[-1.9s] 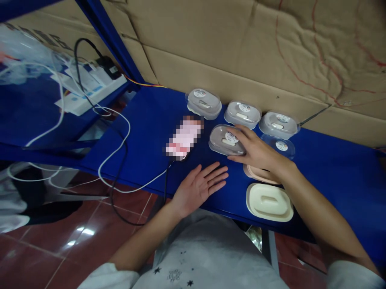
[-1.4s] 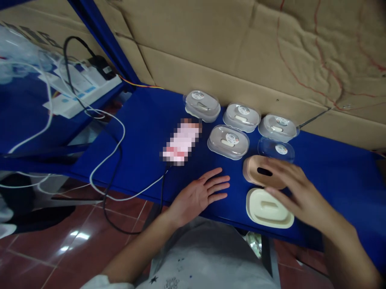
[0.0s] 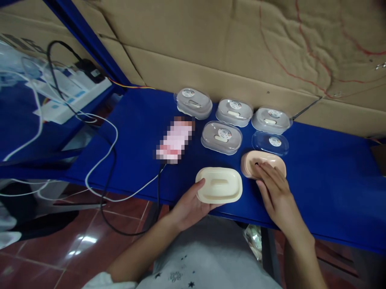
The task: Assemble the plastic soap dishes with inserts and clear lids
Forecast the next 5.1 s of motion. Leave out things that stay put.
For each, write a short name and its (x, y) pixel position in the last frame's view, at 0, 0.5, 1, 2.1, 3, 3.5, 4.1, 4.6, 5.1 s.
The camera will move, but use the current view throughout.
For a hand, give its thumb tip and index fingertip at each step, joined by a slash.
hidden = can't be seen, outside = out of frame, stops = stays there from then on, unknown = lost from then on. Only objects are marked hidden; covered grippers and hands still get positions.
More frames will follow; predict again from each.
peach soap dish shell: (263, 165) (221, 184) (221, 184) (223, 187) (218, 185) (241, 174) (256, 151) stops
clear lid with sticker: (270, 143) (270, 143) (269, 143) (264, 160) (222, 184) (241, 173) (257, 150) stops
gray soap dish shell: (271, 121) (271, 121) (271, 121) (271, 121) (271, 121) (271, 121) (271, 121) (281, 129) (269, 196)
clear lid with sticker: (273, 118) (273, 118) (273, 118) (273, 118) (273, 118) (273, 118) (273, 118) (282, 126) (270, 193)
left hand: (206, 178)/(221, 176) (199, 176)/(227, 178) (210, 185)/(220, 171) (205, 176)/(220, 175) (201, 172)/(226, 173) (206, 174)/(222, 168) (212, 183)/(227, 174) (213, 185)/(227, 179) (224, 211)/(228, 186)
right hand: (256, 185)/(253, 166) (226, 204)/(213, 187) (260, 167)/(259, 146) (258, 171)/(262, 144) (221, 207)/(218, 174) (240, 190)/(240, 162) (275, 145)/(275, 124) (281, 140)/(289, 121) (271, 210)/(281, 190)

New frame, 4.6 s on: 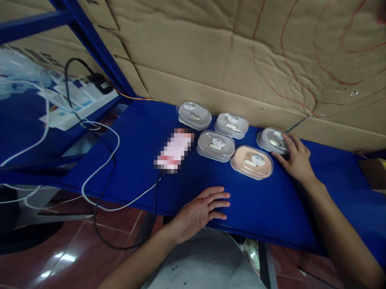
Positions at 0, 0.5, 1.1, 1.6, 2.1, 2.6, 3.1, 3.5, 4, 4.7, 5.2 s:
peach soap dish shell: (252, 163) (252, 163) (250, 159) (260, 135) (266, 135) stops
clear lid with sticker: (253, 161) (253, 161) (251, 158) (260, 133) (267, 133) stops
gray soap dish shell: (215, 147) (215, 147) (215, 147) (215, 147) (234, 155) (258, 156) (267, 154) stops
clear lid with sticker: (217, 144) (217, 144) (217, 144) (217, 144) (235, 152) (258, 153) (267, 152) stops
gray soap dish shell: (274, 142) (265, 207) (230, 191) (218, 186) (212, 190) (207, 186) (208, 195) stops
clear lid with sticker: (276, 140) (266, 205) (230, 189) (218, 184) (212, 188) (207, 185) (208, 193) stops
gray soap dish shell: (232, 126) (232, 126) (232, 126) (232, 126) (232, 126) (232, 126) (222, 156) (222, 163) stops
clear lid with sticker: (232, 123) (232, 123) (232, 123) (232, 123) (232, 123) (232, 123) (222, 153) (222, 161) stops
left hand: (211, 196)/(224, 190) (220, 222)/(224, 196) (220, 218)/(224, 190) (211, 203)/(211, 185) (215, 206)/(205, 191) (203, 202)/(208, 184) (205, 204)/(208, 192) (207, 203)/(209, 190) (209, 206)/(211, 192) (210, 208)/(211, 193) (210, 209)/(211, 193)
right hand: (275, 153)/(282, 135) (267, 223)/(276, 201) (259, 171)/(260, 153) (257, 148)/(258, 131) (245, 171)/(246, 153) (234, 149)/(239, 126) (228, 169)/(221, 152) (199, 127)/(195, 114) (201, 127)/(198, 113) (196, 128)/(187, 111) (194, 127)/(188, 112)

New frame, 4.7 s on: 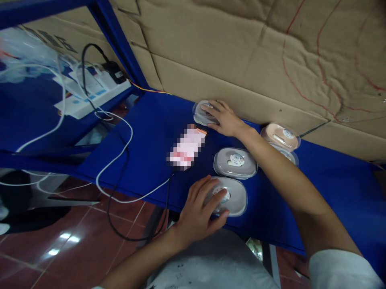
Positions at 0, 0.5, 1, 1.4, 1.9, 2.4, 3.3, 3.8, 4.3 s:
gray soap dish shell: (225, 197) (225, 196) (226, 198) (226, 197) (226, 197) (225, 198) (229, 189) (239, 188) (240, 193)
clear lid with sticker: (225, 196) (224, 192) (225, 194) (224, 192) (225, 193) (230, 193) (237, 188) (249, 189) (261, 185)
gray soap dish shell: (235, 164) (235, 164) (235, 164) (235, 164) (235, 164) (236, 162) (248, 149) stops
clear lid with sticker: (236, 161) (236, 161) (236, 161) (236, 161) (236, 161) (236, 160) (248, 146) stops
gray soap dish with clear lid: (208, 113) (206, 114) (212, 116) (211, 115) (223, 119) (246, 124) stops
left hand: (223, 208)/(225, 193) (223, 209)/(225, 194) (223, 210)/(226, 194) (224, 210)/(226, 194) (223, 210)/(225, 194) (221, 208)/(225, 194) (225, 204)/(229, 184) (229, 203)/(229, 168) (229, 206)/(228, 168)
right hand: (209, 126)/(201, 107) (207, 124)/(202, 108) (213, 122)/(210, 107) (214, 128)/(209, 109) (227, 131)/(221, 113) (240, 179)/(232, 159) (273, 174)/(279, 153) (245, 212)/(245, 186) (256, 207)/(255, 178)

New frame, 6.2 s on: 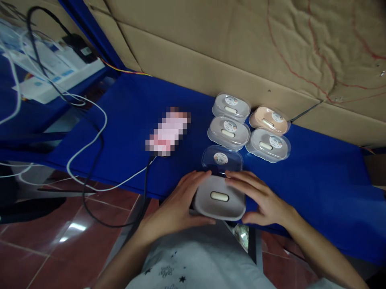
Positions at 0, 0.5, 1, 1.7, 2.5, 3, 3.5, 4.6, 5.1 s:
gray soap dish shell: (220, 197) (215, 191) (215, 186) (219, 182) (220, 184) (210, 189) (210, 189) (221, 184) (216, 184)
cream soap dish insert: (220, 197) (217, 214) (216, 212) (218, 203) (210, 229) (201, 240) (221, 236) (198, 173) (218, 184)
left hand: (213, 225)/(210, 171) (203, 218)/(199, 169) (199, 216)/(207, 195) (211, 202)/(228, 201) (212, 258)/(209, 258) (203, 282)/(206, 281) (183, 272)/(204, 182) (193, 181)/(217, 166) (214, 203)/(233, 186)
right hand: (236, 223)/(225, 180) (230, 217)/(218, 195) (224, 212)/(216, 189) (237, 204)/(228, 189) (229, 208)/(228, 198) (229, 221)/(224, 223) (242, 221)/(233, 228) (231, 220)/(223, 192) (217, 227)/(211, 189)

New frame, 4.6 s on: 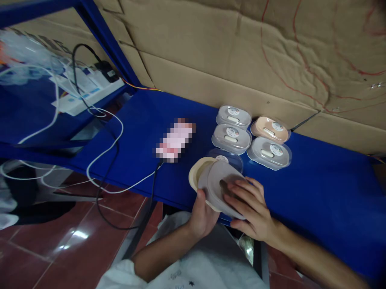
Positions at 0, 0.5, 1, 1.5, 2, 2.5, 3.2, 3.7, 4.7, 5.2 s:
gray soap dish shell: (269, 153) (269, 153) (269, 153) (269, 153) (269, 153) (269, 153) (269, 153) (269, 153) (257, 170) (244, 193)
clear lid with sticker: (270, 151) (270, 151) (270, 151) (270, 151) (270, 151) (270, 151) (270, 151) (270, 151) (258, 167) (255, 173)
gray soap dish shell: (223, 188) (218, 188) (189, 177) (199, 185) (209, 188) (209, 188) (212, 182) (307, 142) (306, 145) (306, 145)
clear lid with sticker: (226, 158) (226, 158) (222, 163) (234, 169) (217, 187) (217, 188) (216, 180) (312, 137) (308, 142) (308, 142)
cream soap dish insert: (202, 177) (220, 189) (190, 176) (201, 184) hidden hidden hidden hidden hidden hidden
left hand: (197, 184)/(219, 171) (216, 206)/(235, 191) (168, 175)/(185, 158) (186, 191)/(202, 167) (213, 216)/(220, 172) (213, 213)/(218, 171) (206, 186)/(211, 163) (211, 186)/(214, 163) (232, 210)/(231, 183) (237, 212)/(238, 176)
right hand: (233, 224)/(224, 196) (219, 231)/(213, 193) (229, 188)/(228, 165) (241, 187)/(244, 164) (228, 215)/(227, 188) (223, 222)/(225, 188) (223, 209)/(228, 181) (292, 168)/(332, 144) (258, 186)/(261, 166) (254, 189)/(254, 170)

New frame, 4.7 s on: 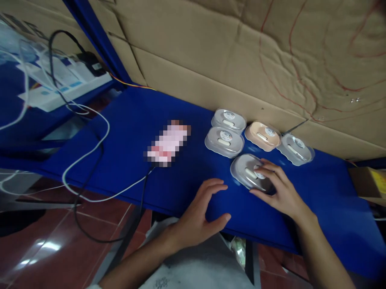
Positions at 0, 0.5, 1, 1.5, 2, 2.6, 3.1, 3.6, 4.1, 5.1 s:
gray soap dish shell: (252, 174) (240, 197) (239, 200) (239, 194) (241, 193) (253, 173) (253, 179) (252, 183) stops
clear lid with sticker: (253, 172) (251, 177) (260, 157) stops
cream soap dish insert: hidden (238, 197) (238, 199) (238, 194) (240, 197) (242, 201) (248, 216) stops
gray soap dish shell: (224, 142) (224, 142) (224, 142) (224, 142) (224, 142) (224, 142) (224, 142) (211, 154) (211, 171) (216, 157)
clear lid with sticker: (225, 139) (225, 139) (225, 139) (225, 139) (225, 139) (225, 139) (225, 139) (212, 151) (221, 143) (223, 141)
left hand: (228, 216)/(227, 188) (233, 217)/(235, 182) (233, 218)/(234, 190) (231, 211)/(219, 173) (229, 204)/(217, 169) (227, 214)/(236, 200) (233, 231)/(240, 216) (203, 190)/(205, 170) (212, 190)/(212, 169) (209, 183)/(195, 153)
right hand: (253, 191)/(255, 171) (249, 193)/(249, 175) (248, 208)/(243, 183) (246, 212)/(236, 195) (248, 205)/(239, 193) (256, 191)/(249, 178) (253, 183)/(250, 166) (221, 166)/(211, 147) (230, 157)/(222, 141) (223, 169)/(214, 160)

